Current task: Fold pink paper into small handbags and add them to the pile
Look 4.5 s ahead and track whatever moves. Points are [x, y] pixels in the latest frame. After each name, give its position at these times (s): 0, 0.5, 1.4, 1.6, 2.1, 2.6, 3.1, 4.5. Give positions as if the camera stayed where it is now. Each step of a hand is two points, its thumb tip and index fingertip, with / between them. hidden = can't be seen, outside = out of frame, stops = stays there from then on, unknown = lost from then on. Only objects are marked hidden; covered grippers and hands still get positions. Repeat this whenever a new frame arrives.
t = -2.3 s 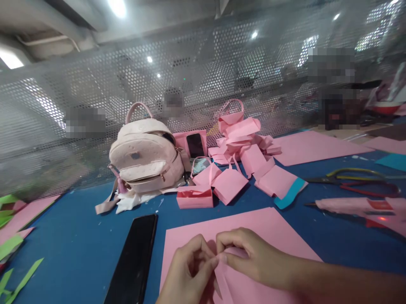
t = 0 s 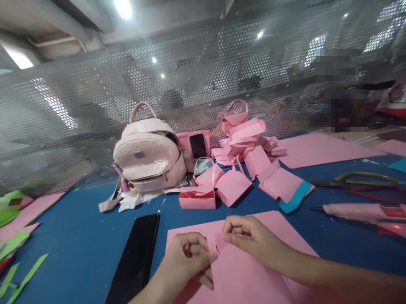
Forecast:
creased pink paper sheet: [241, 277] [232, 269] outside outside outside outside outside outside
left hand: [223, 251]/[209, 256] [216, 261]/[197, 259] [216, 276]/[206, 227] [203, 244]/[194, 218] [224, 285]/[207, 298] [219, 283]/outside [222, 278]/outside [222, 280]/[215, 291]
right hand: [222, 235]/[231, 242] [236, 203]/[241, 214] [220, 292]/[235, 286] [222, 276]/[240, 271] [218, 269]/[232, 281] [217, 276]/[234, 291] stops

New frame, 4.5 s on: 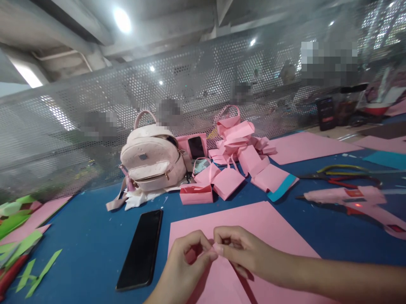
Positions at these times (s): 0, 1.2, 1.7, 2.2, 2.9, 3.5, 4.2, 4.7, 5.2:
creased pink paper sheet: [221, 284] [222, 281] [224, 282] [224, 282] [221, 278] [223, 276] [218, 271] [217, 267] [211, 249]
narrow pink paper strip: hidden hidden hidden hidden hidden hidden hidden [218, 241] [226, 221]
left hand: [217, 251]/[211, 260] [215, 249]/[203, 261] [219, 255]/[214, 265] [217, 254]/[213, 263] [219, 255]/[218, 255] [219, 255]/[217, 263] [215, 246]/[213, 255] [211, 241]/[208, 250] [201, 228]/[195, 217]
right hand: [212, 245]/[226, 256] [215, 248]/[227, 251] [213, 253]/[227, 256] [211, 250]/[228, 253] [213, 246]/[227, 248] [214, 246]/[228, 250] [215, 245]/[229, 246] [215, 241]/[229, 241] [221, 215]/[232, 221]

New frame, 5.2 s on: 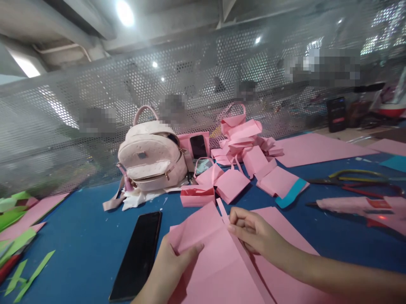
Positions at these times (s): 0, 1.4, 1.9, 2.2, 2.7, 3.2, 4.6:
creased pink paper sheet: [214, 262] [210, 254] [209, 253] [207, 252] [207, 251] [207, 252] [203, 251]
left hand: [204, 237]/[197, 223] [196, 232]/[187, 221] [194, 230]/[185, 220] stops
right hand: [226, 223]/[238, 231] [224, 223]/[234, 232] [225, 223]/[236, 231] [223, 224]/[232, 233] [224, 224]/[235, 233] [222, 226]/[230, 235] [221, 234]/[228, 239]

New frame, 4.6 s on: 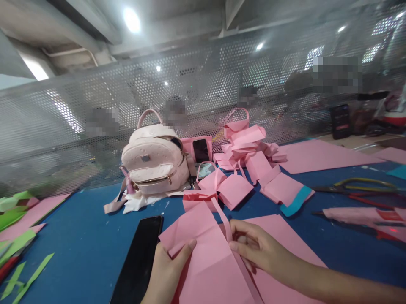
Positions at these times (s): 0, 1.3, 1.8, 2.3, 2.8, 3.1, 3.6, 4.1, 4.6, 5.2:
creased pink paper sheet: [206, 260] [206, 257] [205, 257] [205, 256] [205, 256] [204, 255] [204, 254] [203, 254] [203, 254] [202, 248]
left hand: [195, 236]/[188, 226] [192, 233]/[184, 225] [192, 233]/[184, 226] stops
right hand: [226, 242]/[233, 248] [227, 240]/[236, 247] [228, 240]/[243, 247] [227, 243]/[242, 250] [229, 241]/[244, 250] [228, 244]/[238, 251] [229, 243]/[242, 251] [231, 243]/[242, 250] [231, 247]/[247, 255] [227, 244]/[243, 248]

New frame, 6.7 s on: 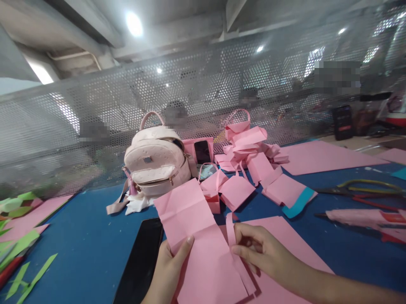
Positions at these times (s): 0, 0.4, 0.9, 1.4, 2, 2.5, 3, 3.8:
creased pink paper sheet: [200, 241] [200, 241] [199, 243] [202, 249] [196, 240] [193, 238] stops
left hand: [192, 233]/[196, 233] [194, 235]/[196, 231] [204, 244]/[192, 227] [201, 243]/[186, 227] [198, 238]/[184, 226] stops

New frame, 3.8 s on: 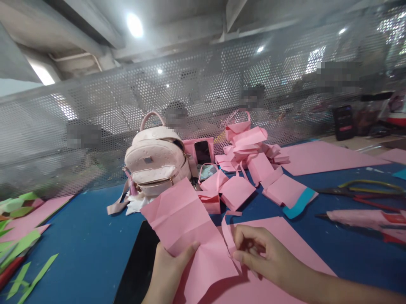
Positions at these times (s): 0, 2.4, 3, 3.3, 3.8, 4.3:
creased pink paper sheet: [192, 236] [304, 171] stops
narrow pink paper strip: [232, 248] hidden outside [238, 300] [232, 277] [243, 234]
small open pink paper box: [210, 203] [210, 203] [210, 203] [206, 213] [248, 263] [267, 301]
right hand: [230, 251]/[244, 258] outside outside outside [271, 285]/[255, 289] [263, 246]/[253, 235]

